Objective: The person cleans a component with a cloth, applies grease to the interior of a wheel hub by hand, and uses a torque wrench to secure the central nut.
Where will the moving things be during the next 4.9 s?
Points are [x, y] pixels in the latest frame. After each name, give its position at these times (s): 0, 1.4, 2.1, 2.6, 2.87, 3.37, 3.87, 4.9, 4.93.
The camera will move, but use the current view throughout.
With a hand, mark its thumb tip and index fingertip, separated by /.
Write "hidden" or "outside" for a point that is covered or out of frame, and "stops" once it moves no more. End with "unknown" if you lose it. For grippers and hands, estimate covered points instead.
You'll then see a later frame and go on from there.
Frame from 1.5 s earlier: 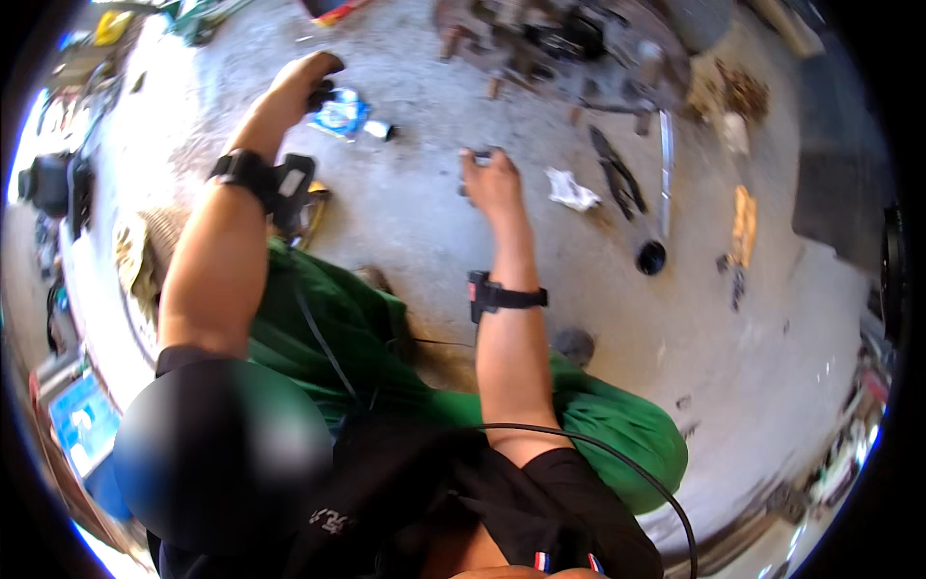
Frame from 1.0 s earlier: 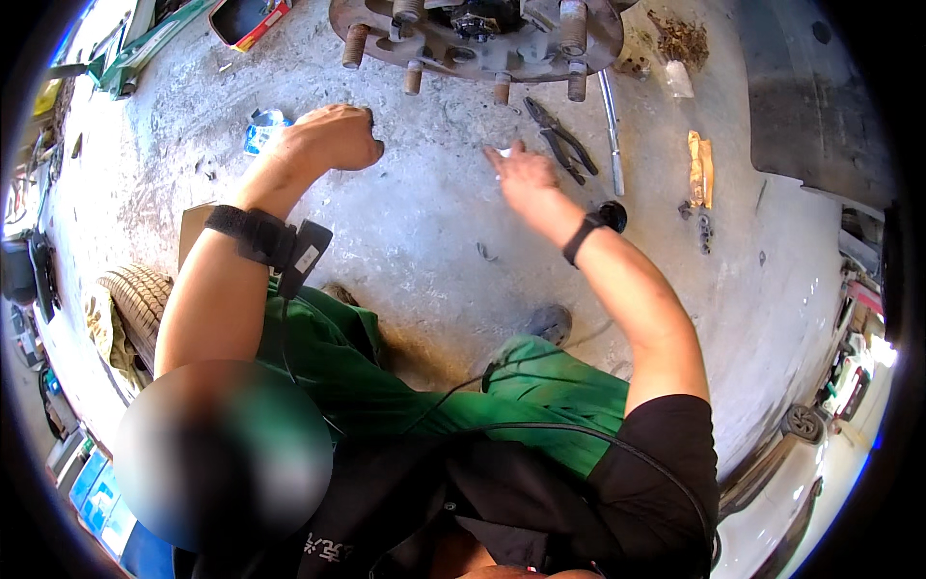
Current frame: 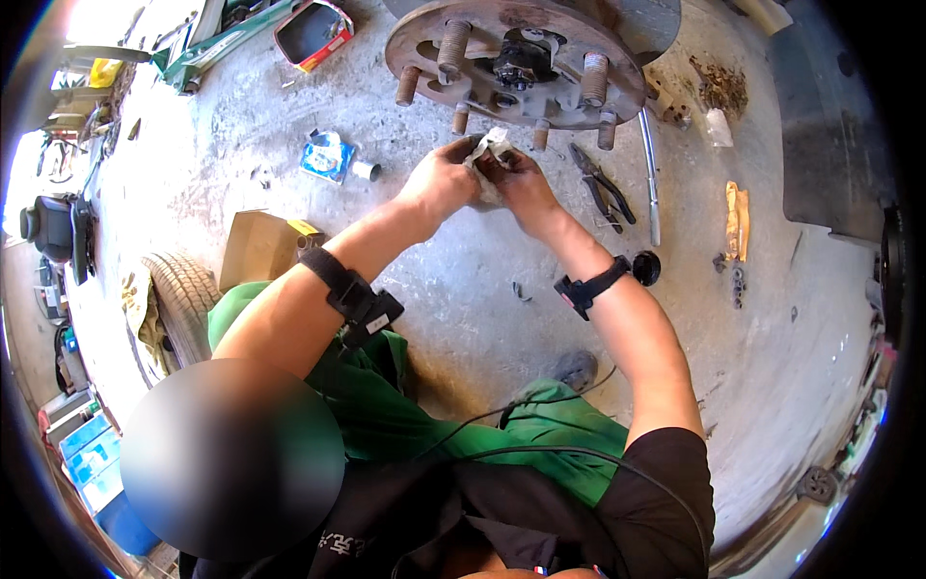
crumpled white cloth: [491, 149] [495, 144] [497, 153] [483, 157] [483, 167] [508, 149] [479, 163] [472, 163] [465, 159]
left hand: [478, 180]/[488, 148] [463, 213]/[480, 155] [463, 223]/[470, 163] [464, 237]/[461, 174] [458, 232]/[463, 174] [459, 247]/[485, 171] [447, 222]/[458, 181] [468, 150]/[460, 152] [459, 145]/[451, 147]
right hand: [482, 154]/[472, 150] [498, 171]/[490, 151] [491, 153]/[489, 158] [481, 157]/[488, 170] [477, 163]/[485, 175] [519, 152]/[515, 160] [479, 171]/[473, 172] [507, 169]/[487, 165] [511, 167]/[488, 161]

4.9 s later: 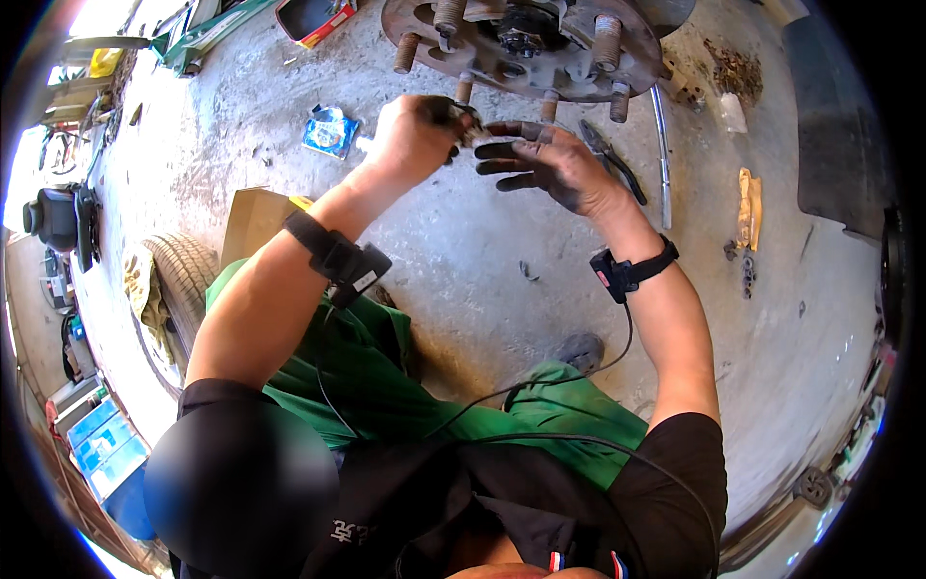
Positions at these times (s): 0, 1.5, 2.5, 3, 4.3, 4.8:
crumpled white cloth: [472, 133] [463, 167] [444, 189] stops
black pliers: [612, 158] [598, 149] [530, 216] [536, 194] [721, 177] [696, 205]
left hand: [466, 118]/[458, 121] [447, 186]/[449, 174] [553, 190]/[540, 205] [530, 211]/[544, 201] [500, 233]/[494, 220] [508, 262]/[495, 240]
right hand: [520, 142]/[496, 136] [606, 178]/[624, 152] [555, 254]/[531, 231] [560, 246]/[539, 231] [700, 182]/[706, 188] [697, 162]/[711, 162]

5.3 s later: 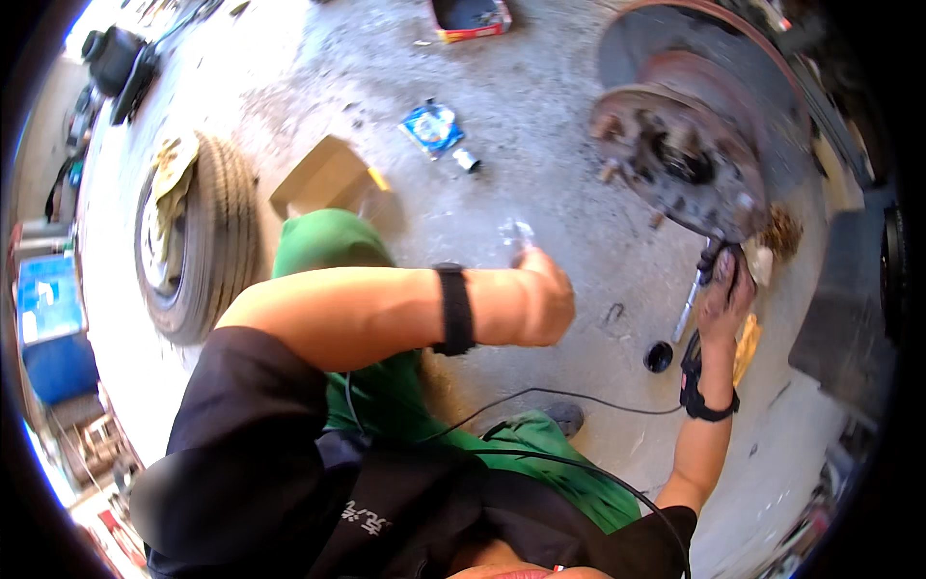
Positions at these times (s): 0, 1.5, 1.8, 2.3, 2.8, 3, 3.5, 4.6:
thin metal pin: hidden hidden [667, 195] [689, 193] [691, 186] [691, 185] [686, 182] [686, 197]
left hand: [533, 328]/[533, 306] [473, 337]/[491, 314] [481, 350]/[503, 327] [468, 351]/[493, 328] [474, 349]/[492, 326] stops
right hand: [725, 252]/[714, 247] [649, 264]/[658, 254] [684, 239]/[698, 233] [703, 230]/[714, 229] [713, 217]/[729, 223] [713, 216]/[731, 222] [699, 218]/[708, 199] [692, 232]/[703, 235]

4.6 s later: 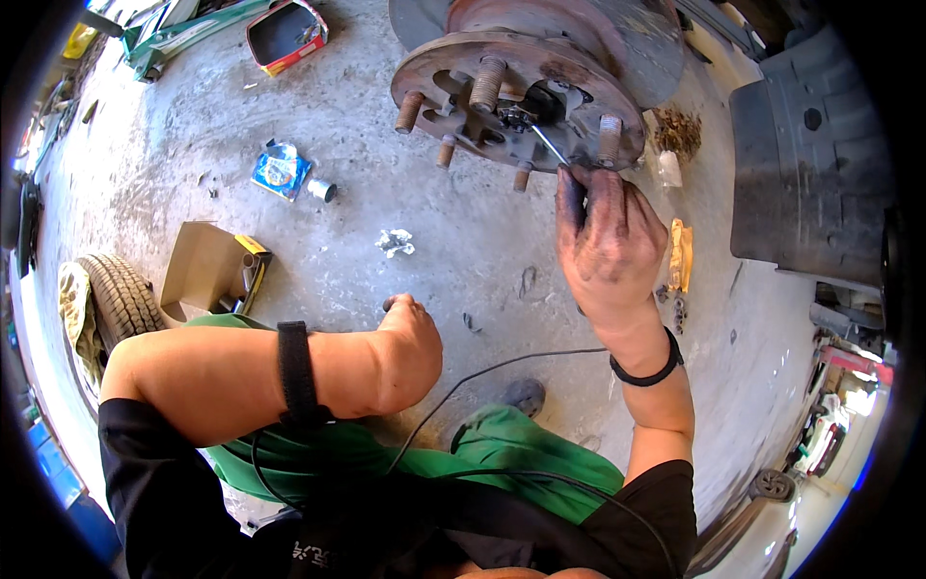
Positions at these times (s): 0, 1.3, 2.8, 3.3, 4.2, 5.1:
thin metal pin: [550, 146] [541, 141] hidden [535, 260] [529, 236] hidden
left hand: [394, 375]/[405, 347] [391, 379]/[404, 354] [387, 384]/[403, 357] [406, 368]/[402, 340] [397, 351]/[393, 320] [405, 355]/[396, 331]
right hand: [569, 182]/[583, 182] [576, 194]/[580, 178] [530, 229]/[547, 227] [538, 269]/[538, 261] [620, 257]/[642, 256] [649, 190]/[666, 185]

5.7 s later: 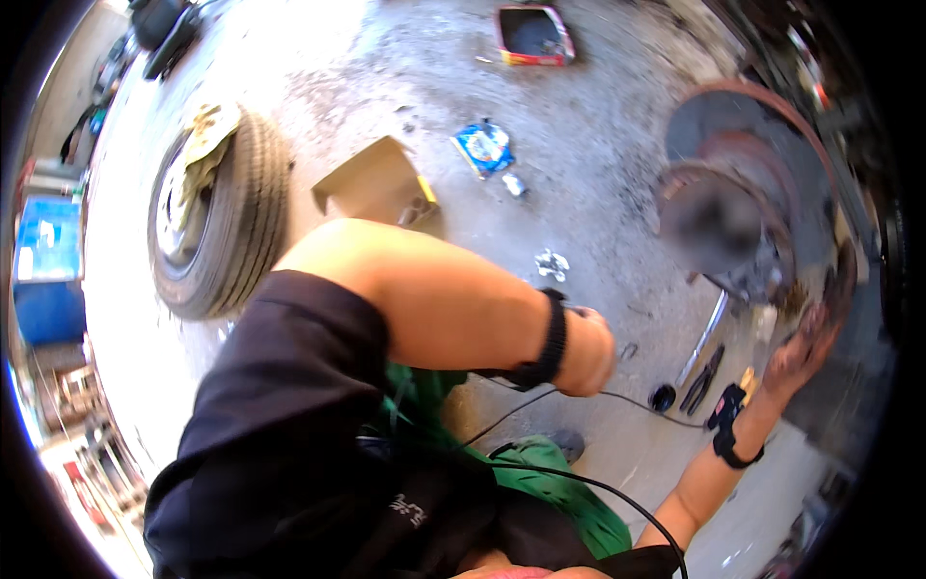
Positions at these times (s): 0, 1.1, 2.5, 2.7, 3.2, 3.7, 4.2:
left hand: [547, 373]/[559, 372] [636, 356]/[639, 336] [649, 329]/[642, 300] [649, 334]/[641, 302] [626, 352]/[626, 309] [607, 338]/[615, 311] [621, 342]/[629, 309]
right hand: [822, 299]/[831, 263] [794, 228]/[801, 196] [796, 225]/[798, 205] [793, 228]/[794, 207] [781, 213]/[780, 192] [783, 214]/[779, 190] [788, 214]/[781, 191]

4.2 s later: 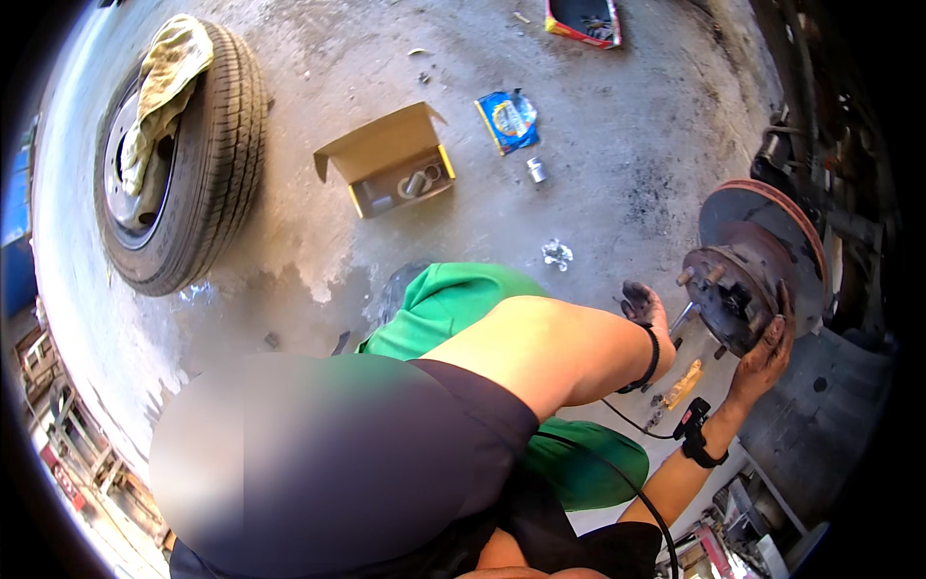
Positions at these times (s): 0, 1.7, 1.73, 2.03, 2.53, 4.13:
left hand: [612, 335]/[619, 304] [555, 321]/[566, 302] [555, 321]/[566, 302] [547, 311]/[557, 294] [553, 312]/[561, 301] [556, 300]/[555, 289]
right hand: [784, 314]/[783, 285] [706, 288]/[722, 283] [701, 287]/[720, 280] [710, 289]/[714, 287] [719, 296]/[699, 283] [727, 295]/[706, 290]

